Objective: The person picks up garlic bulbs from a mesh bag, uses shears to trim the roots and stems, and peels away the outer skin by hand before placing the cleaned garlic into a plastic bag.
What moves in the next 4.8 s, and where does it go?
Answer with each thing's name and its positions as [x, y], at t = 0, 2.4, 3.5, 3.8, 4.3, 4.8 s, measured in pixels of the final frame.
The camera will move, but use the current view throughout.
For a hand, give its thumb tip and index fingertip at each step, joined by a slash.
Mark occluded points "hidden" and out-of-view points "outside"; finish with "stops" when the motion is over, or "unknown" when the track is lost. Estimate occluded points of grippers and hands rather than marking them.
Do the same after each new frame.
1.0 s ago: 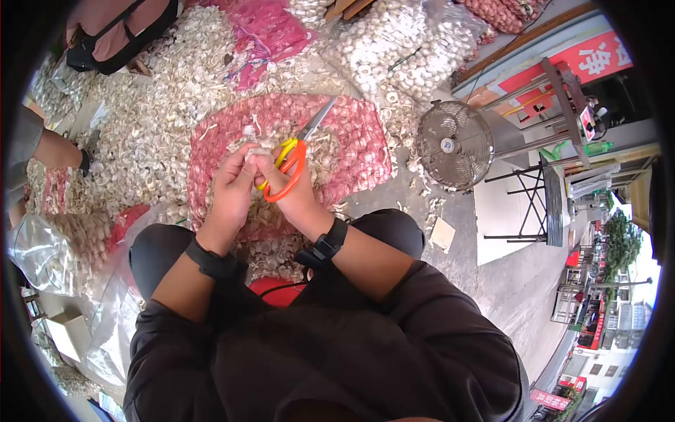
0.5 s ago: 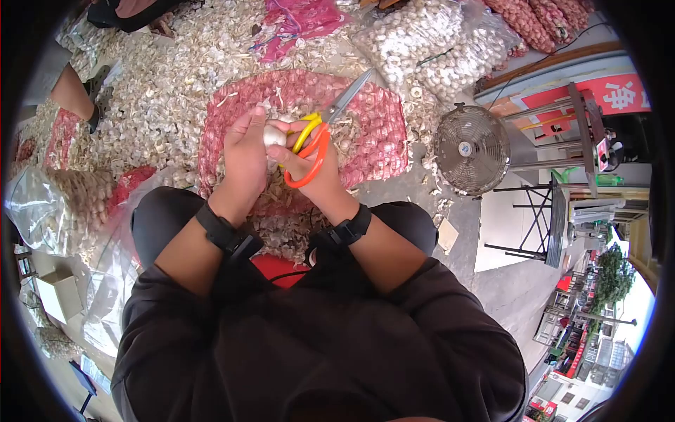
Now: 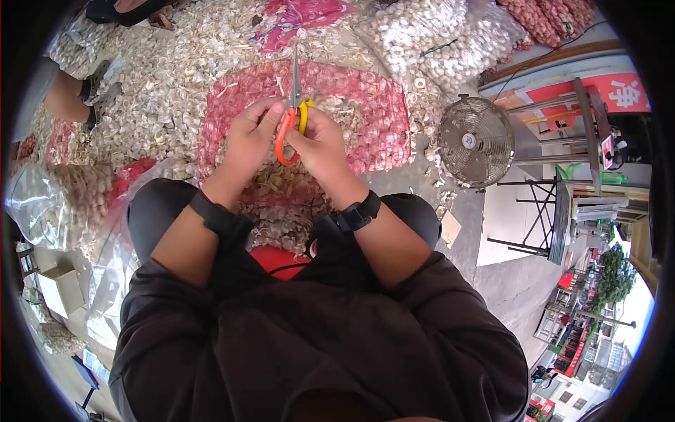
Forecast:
shears with orange and yellow handles: [294, 109] [289, 122] [261, 142] [253, 144] [275, 127] [319, 116]
clear plastic bag with green stripe: [114, 253] [134, 260] [89, 159] [109, 173] [59, 158] [62, 176]
left hand: [280, 106]/[286, 103] [163, 310]/[159, 294] unknown
right hand: [285, 128]/[286, 116] [268, 138]/[275, 133] [244, 165]/[254, 153] [239, 169]/[249, 160] [258, 145]/[270, 147] [296, 126]/[304, 138]

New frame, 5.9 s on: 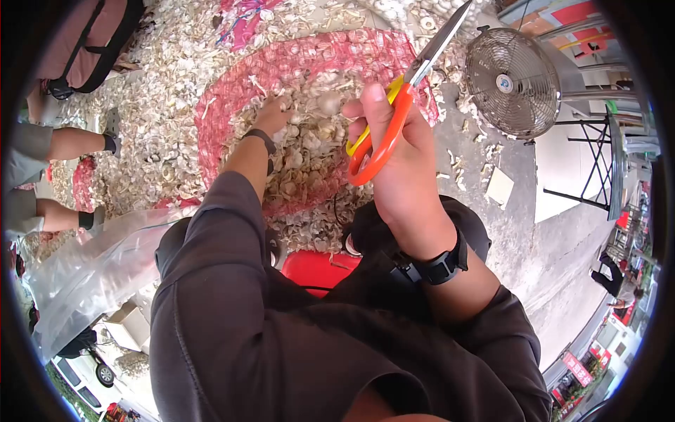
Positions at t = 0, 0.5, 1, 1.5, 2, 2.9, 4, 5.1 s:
shears with orange and yellow handles: [406, 88] [286, 93] [221, 214] [260, 131] [206, 162] [221, 149] [212, 179] [233, 144]
white garlic bulb: hidden [254, 62] [139, 209] [145, 210] [165, 202] [206, 188] [182, 205] hidden
left hand: [291, 111]/[282, 99] [268, 68]/[255, 57] [120, 222]/[134, 174] [155, 211]/[143, 177] [178, 189]/[183, 178] [214, 188]/[219, 175] [194, 199]/[194, 193] unknown
right hand: [369, 87]/[357, 104] [255, 120]/[286, 119] [212, 249]/[228, 195] [237, 161]/[249, 160] [193, 196]/[210, 184] [213, 208]/[212, 174] [198, 216]/[203, 200] [221, 184]/[231, 175]

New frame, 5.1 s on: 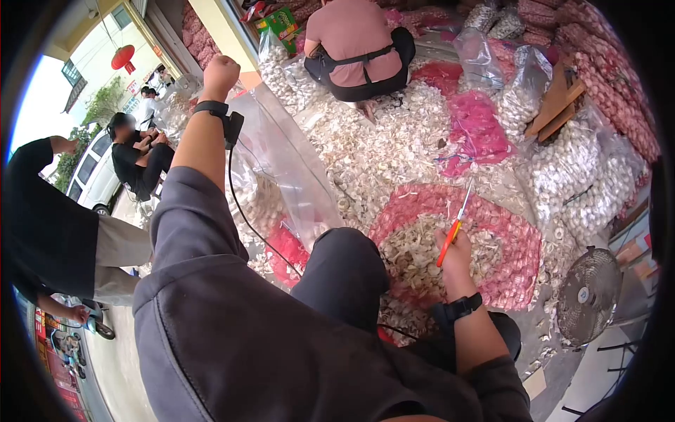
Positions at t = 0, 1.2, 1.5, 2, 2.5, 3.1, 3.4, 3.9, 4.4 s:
shears with orange and yellow handles: [458, 222] [445, 223] [445, 223] [438, 224] [438, 223] [571, 261] [557, 255] [536, 232] [495, 224]
clear plastic bag with green stripe: [287, 164] [293, 172] [294, 174] [291, 176] [322, 165] stops
left hand: [236, 70]/[235, 67] [274, 126]/[280, 115] [275, 143]/[271, 142] [260, 143]/[262, 138] [280, 99]/[284, 92] [449, 228]/[450, 228] [457, 225]/[466, 222] [462, 224]/[463, 221] [454, 203]/[470, 182]
right hand: [438, 233]/[442, 234] [428, 238]/[435, 236] [428, 236]/[433, 235] [426, 238]/[429, 238] [427, 237]/[430, 241] [567, 250]/[557, 252] [555, 251]/[546, 255] [528, 230]/[522, 237] [479, 236]/[500, 224]

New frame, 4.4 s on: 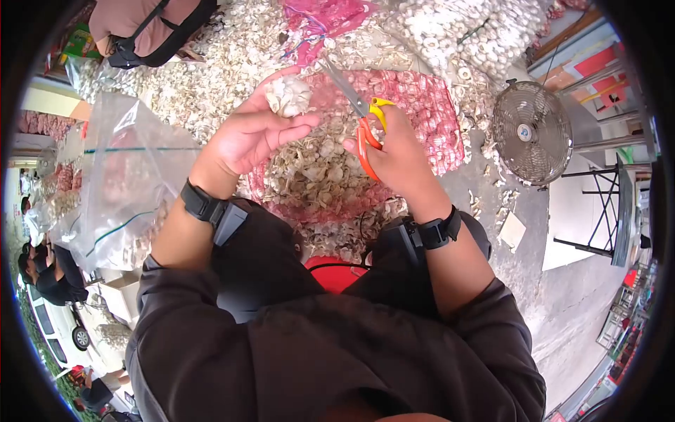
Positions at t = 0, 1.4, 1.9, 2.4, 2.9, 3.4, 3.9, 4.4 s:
shears with orange and yellow handles: [365, 114] [305, 156] [302, 166] [310, 152] [314, 152] [313, 150] [319, 148] [316, 145]
white garlic bulb with long stem: [288, 95] [244, 166] [248, 153] [273, 166] [282, 174] [285, 174] [293, 170] [296, 171]
left hand: [281, 122]/[298, 76] [234, 176]/[245, 145] [256, 162]/[256, 143] [291, 177]/[287, 151] [307, 187]/[300, 157] [280, 156]/[295, 149] [276, 155]/[287, 151] [286, 156]/[302, 159]
right hand: [349, 142]/[374, 109] [305, 180]/[318, 143] [299, 185]/[320, 166] [287, 174]/[303, 175] [294, 180]/[304, 170] [293, 172]/[305, 168] [293, 181]/[301, 170] [291, 179]/[302, 161]

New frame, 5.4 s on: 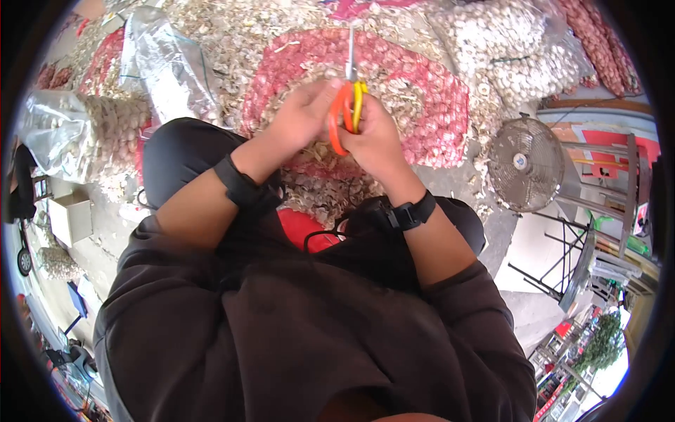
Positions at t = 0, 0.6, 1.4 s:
shears with orange and yellow handles: [350, 84] [377, 87] [403, 96]
left hand: [335, 80]/[346, 95] [358, 121]/[349, 109] [171, 75]/[159, 79]
right hand: [333, 127]/[342, 97] [352, 110]/[360, 96] [386, 96]/[380, 108]

